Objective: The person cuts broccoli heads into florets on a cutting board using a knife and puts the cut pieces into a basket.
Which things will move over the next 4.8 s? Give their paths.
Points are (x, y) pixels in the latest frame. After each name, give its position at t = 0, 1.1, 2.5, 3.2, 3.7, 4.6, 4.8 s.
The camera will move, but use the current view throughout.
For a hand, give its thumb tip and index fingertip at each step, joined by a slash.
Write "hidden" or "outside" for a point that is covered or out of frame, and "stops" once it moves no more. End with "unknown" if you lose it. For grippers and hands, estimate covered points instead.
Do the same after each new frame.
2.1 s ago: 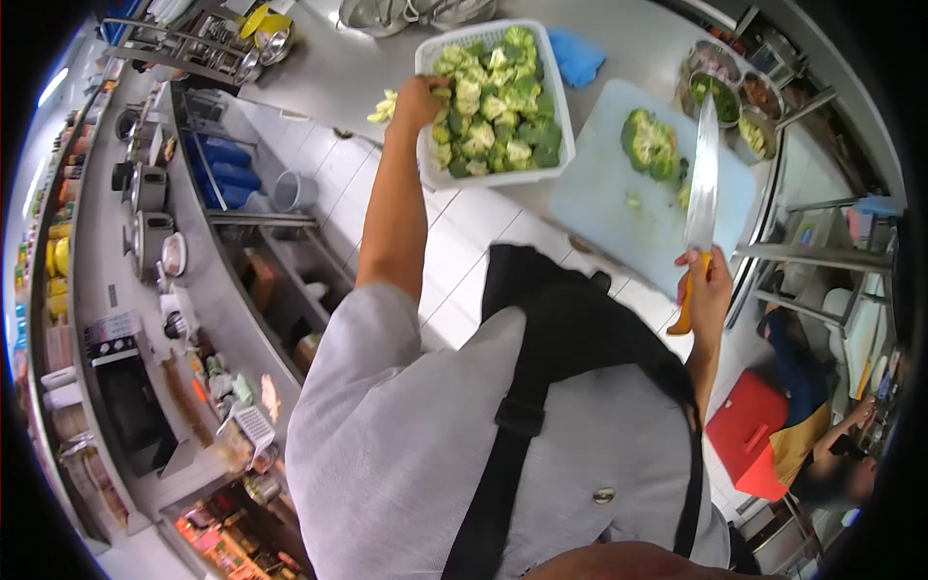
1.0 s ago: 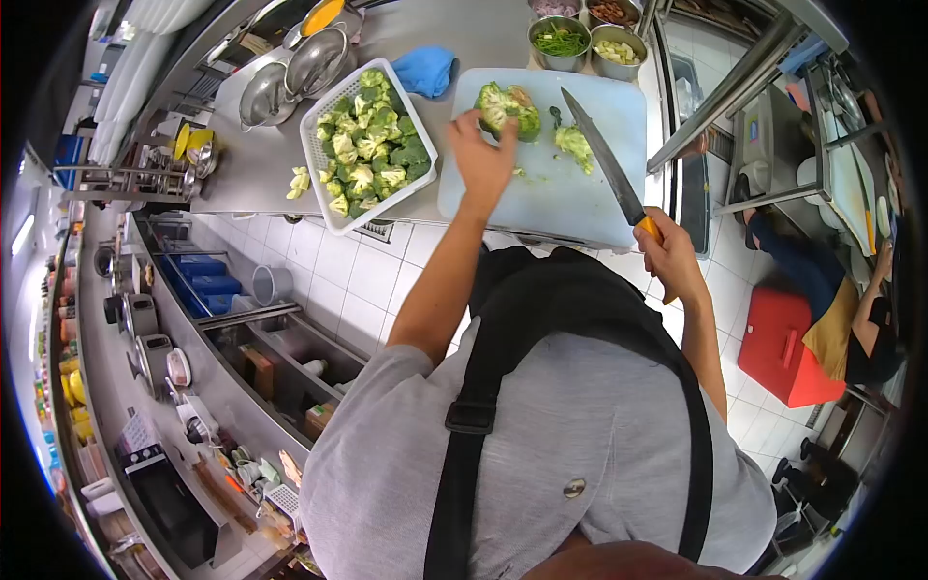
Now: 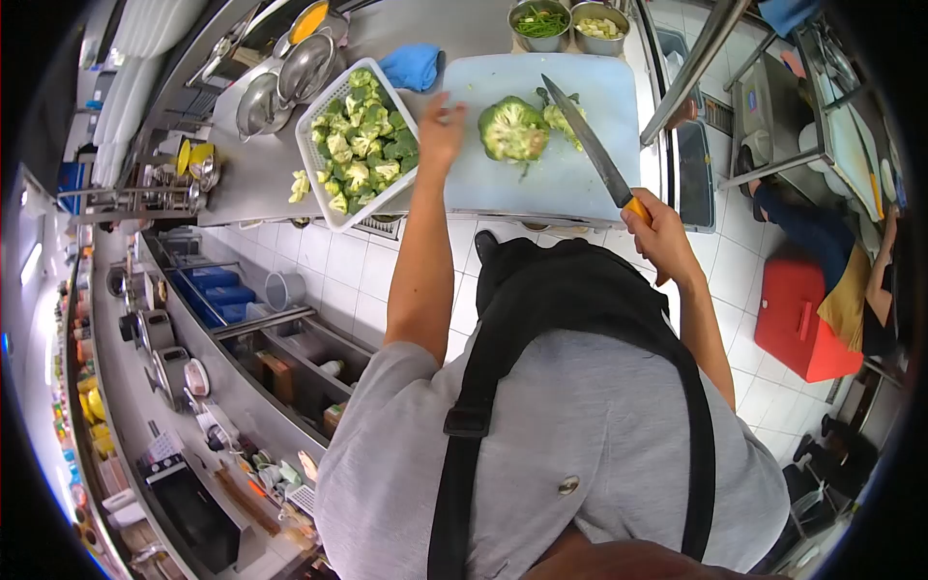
chef's knife with yellow handle: (606, 170) (583, 186) (610, 174) (579, 168) (571, 167) (568, 173) (561, 171)
broccoli head: (513, 130) (492, 122) (481, 107) stops
left hand: (460, 107)/(445, 99) (482, 118)/(466, 108) (504, 115)/(450, 107) (493, 132)/(477, 111) (490, 134)/(472, 118) (482, 142)/(468, 137) (479, 142)/(466, 136)
right hand: (624, 215)/(626, 201) (623, 231)/(627, 225) (646, 222)/(650, 213) (617, 196)/(621, 193) (594, 191)/(596, 181) (599, 194)/(604, 190) (596, 195)/(601, 189)

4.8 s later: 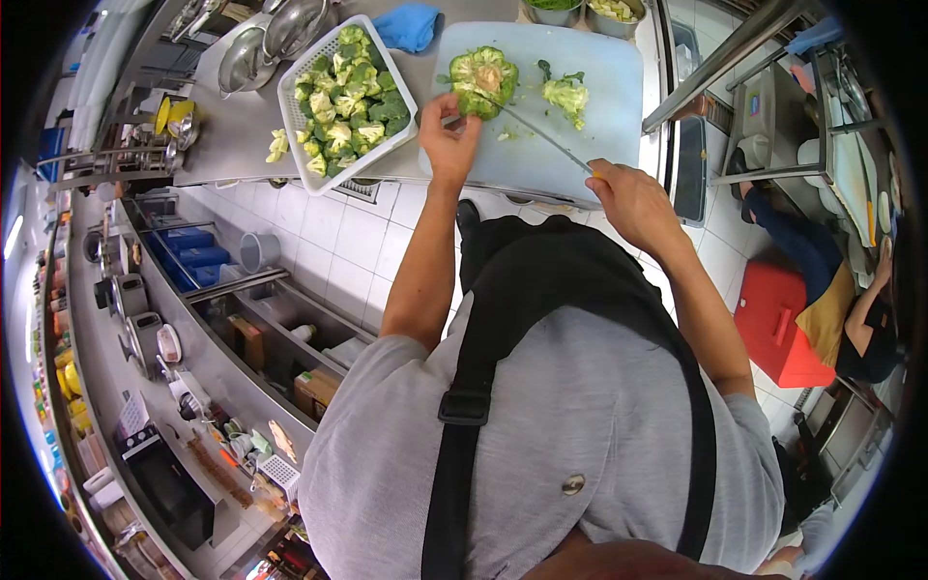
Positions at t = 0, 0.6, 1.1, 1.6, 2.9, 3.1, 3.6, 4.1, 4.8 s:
chef's knife with yellow handle: (560, 149) (560, 150) (560, 147) (584, 139) (540, 151) (527, 146) (557, 113) (546, 142) (539, 132)
broccoli head: (483, 80) (484, 78) (485, 75) (507, 59) stops
broccoli floret: hidden hidden hidden (473, 112) (484, 113) (483, 112) (494, 101) (493, 115) (473, 117)
left hand: (473, 110)/(459, 102) (470, 108)/(458, 102) (477, 100)/(462, 98) (465, 118)/(453, 106) (480, 127)/(470, 125) (479, 128)/(470, 127) (458, 119)/(459, 113) (489, 121)/(477, 117) (464, 124)/(464, 112)
right hand: (595, 178)/(600, 173) (594, 182)/(597, 176) (592, 179)/(597, 176) (614, 166)/(619, 167) (570, 180)/(577, 171) (551, 170)/(558, 163) (578, 145)/(585, 137) (574, 175)/(583, 173) (565, 160)/(578, 158)

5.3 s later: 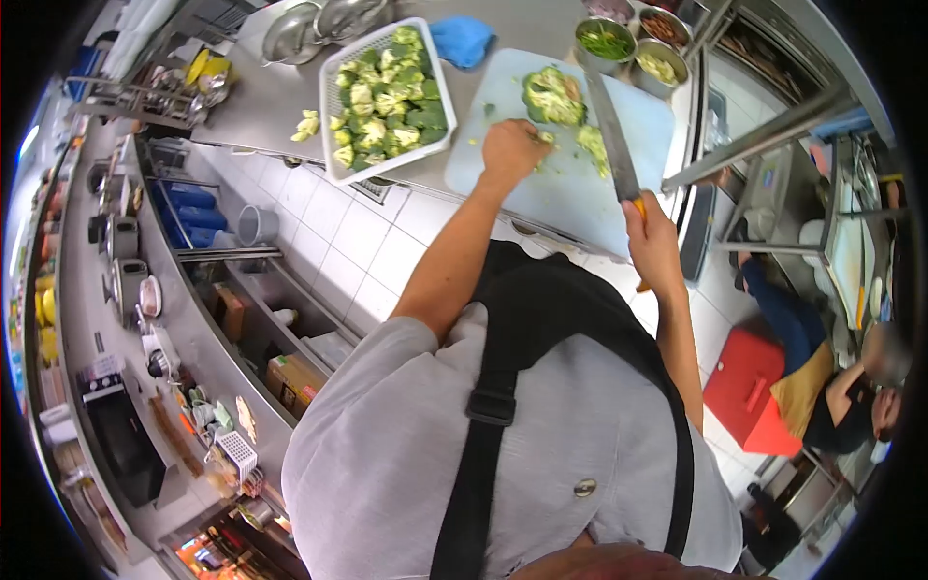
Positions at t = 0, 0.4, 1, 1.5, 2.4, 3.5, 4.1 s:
chef's knife with yellow handle: (618, 159) (648, 196) (643, 204) (642, 202) (648, 200) (597, 197) (595, 182)
broccoli head: (554, 96) (554, 96) (554, 96) (555, 97) (574, 111) (560, 104) (569, 100)
left hand: (547, 146)/(531, 135) (373, 67)/(362, 70) (435, 84)/(425, 71) (544, 93)/(531, 73) (552, 113)/(540, 97) (534, 117)/(527, 96) (546, 114)/(539, 97)
right hand: (627, 204)/(633, 202) (650, 233)/(653, 242) (625, 243)/(626, 244) (629, 241)/(637, 235) (637, 237)/(641, 233) (615, 243)/(623, 247) (603, 213)/(613, 215)

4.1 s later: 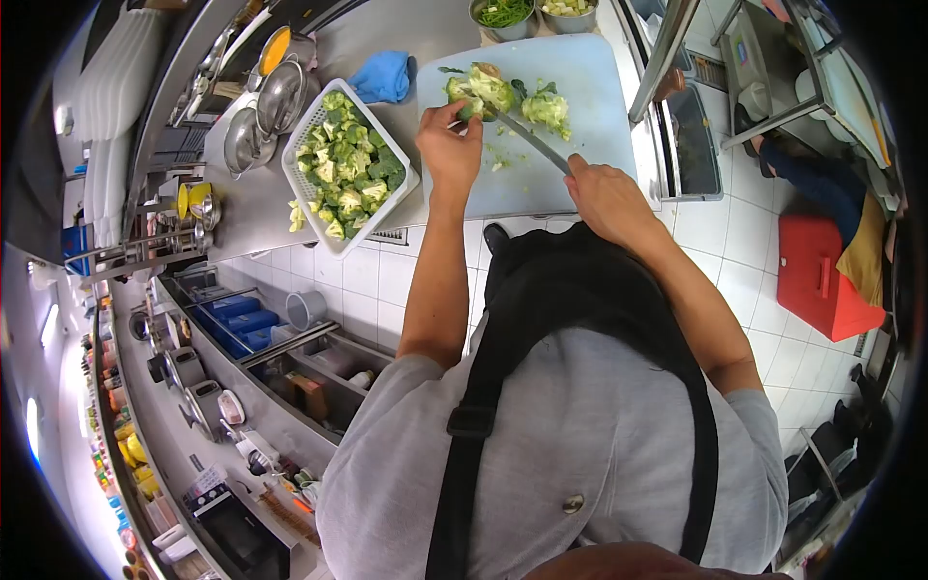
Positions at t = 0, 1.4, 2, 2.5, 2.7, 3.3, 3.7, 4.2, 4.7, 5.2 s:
chef's knife with yellow handle: (550, 154) (553, 158) (551, 146) (593, 148) (599, 151) (577, 162) (570, 151) (570, 144) (534, 127) (532, 126)
broccoli head: (480, 91) (482, 104) (463, 111) (470, 108) (456, 101) (476, 101) (480, 102) (495, 99) (497, 100) (487, 93)
left hand: (475, 112)/(461, 101) (470, 110)/(455, 108) (338, 121)/(323, 128) (475, 120)/(452, 105) (441, 99)/(411, 95) (457, 94)/(456, 102) (457, 94)/(459, 109) (477, 98)/(466, 98) (477, 104)/(467, 101) (455, 137)/(448, 119)
right hand: (572, 180)/(584, 176) (590, 191)/(603, 190) (592, 182)/(609, 182) (627, 193)/(640, 198) (630, 193)/(644, 200) (618, 200)/(634, 205) (614, 187)/(630, 189) (603, 178)/(616, 174) (557, 150)/(570, 146) (554, 157)/(566, 148)

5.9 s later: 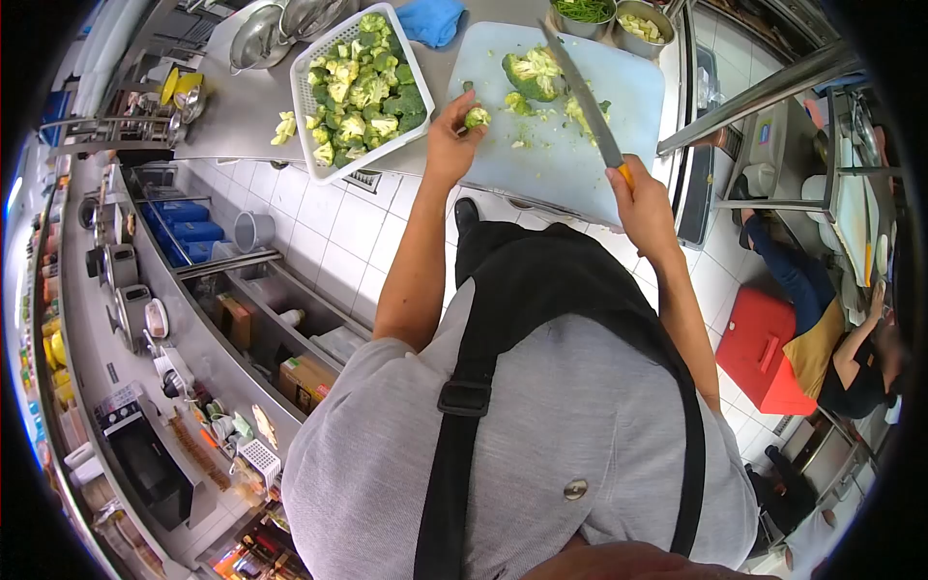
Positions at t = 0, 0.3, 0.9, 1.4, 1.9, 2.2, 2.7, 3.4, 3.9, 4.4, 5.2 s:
chef's knife with yellow handle: (597, 125) (644, 144) (638, 151) (640, 150) (638, 153) (639, 151) (603, 155) (590, 150) (579, 136) (583, 139) (591, 169)
broccoli head: (535, 72) (535, 72) (535, 72) (535, 72) (535, 72) (539, 69) (532, 88) (540, 89) (525, 97) (492, 93) (510, 94)
broccoli floret: (476, 117) (492, 110) (356, 64) hidden hidden hidden hidden hidden hidden hidden hidden
left hand: (485, 128)/(473, 90) (491, 125)/(489, 95) (362, 59)/(339, 45) (316, 79)/(329, 77) (392, 61)/(394, 49) (540, 91)/(516, 50) (526, 79)/(499, 67) (544, 79)/(503, 64) (522, 81)/(501, 69) (481, 114)/(474, 79) (510, 110)/(510, 76)
right hand: (611, 170)/(621, 168) (646, 177)/(652, 179) (639, 183)/(647, 191) (638, 184)/(646, 188) (639, 184)/(648, 187) (639, 183)/(648, 189) (620, 204)/(628, 207) (605, 193)/(615, 187) (589, 172)/(595, 166) (600, 182)/(611, 180) (610, 210)/(617, 199)

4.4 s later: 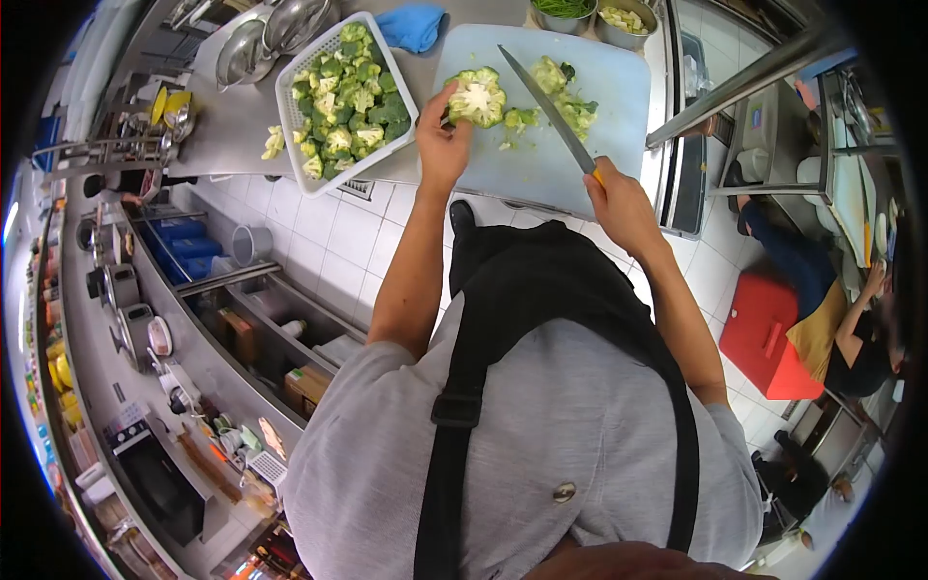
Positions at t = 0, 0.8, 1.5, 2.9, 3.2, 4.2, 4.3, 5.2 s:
chef's knife with yellow handle: (568, 138) (578, 168) (580, 152) (563, 164) (561, 141) (574, 168) (570, 166) (558, 151)
broccoli head: (474, 97) (493, 97) (493, 105) (492, 99) (489, 95) (500, 93) (501, 93) (490, 95)
left hand: (464, 118)/(456, 83) (493, 112)/(491, 78) (487, 118)/(470, 92) (488, 112)/(472, 100) (377, 87)/(361, 85) (495, 106)/(480, 90) (495, 105)/(480, 90) (485, 111)/(473, 97)
right hand: (588, 180)/(600, 177) (600, 208)/(606, 196) (595, 195)/(604, 184) (591, 201)/(597, 192) (593, 190)/(602, 183) (602, 213)/(613, 213) (600, 212)/(612, 212) (586, 193)/(596, 183)

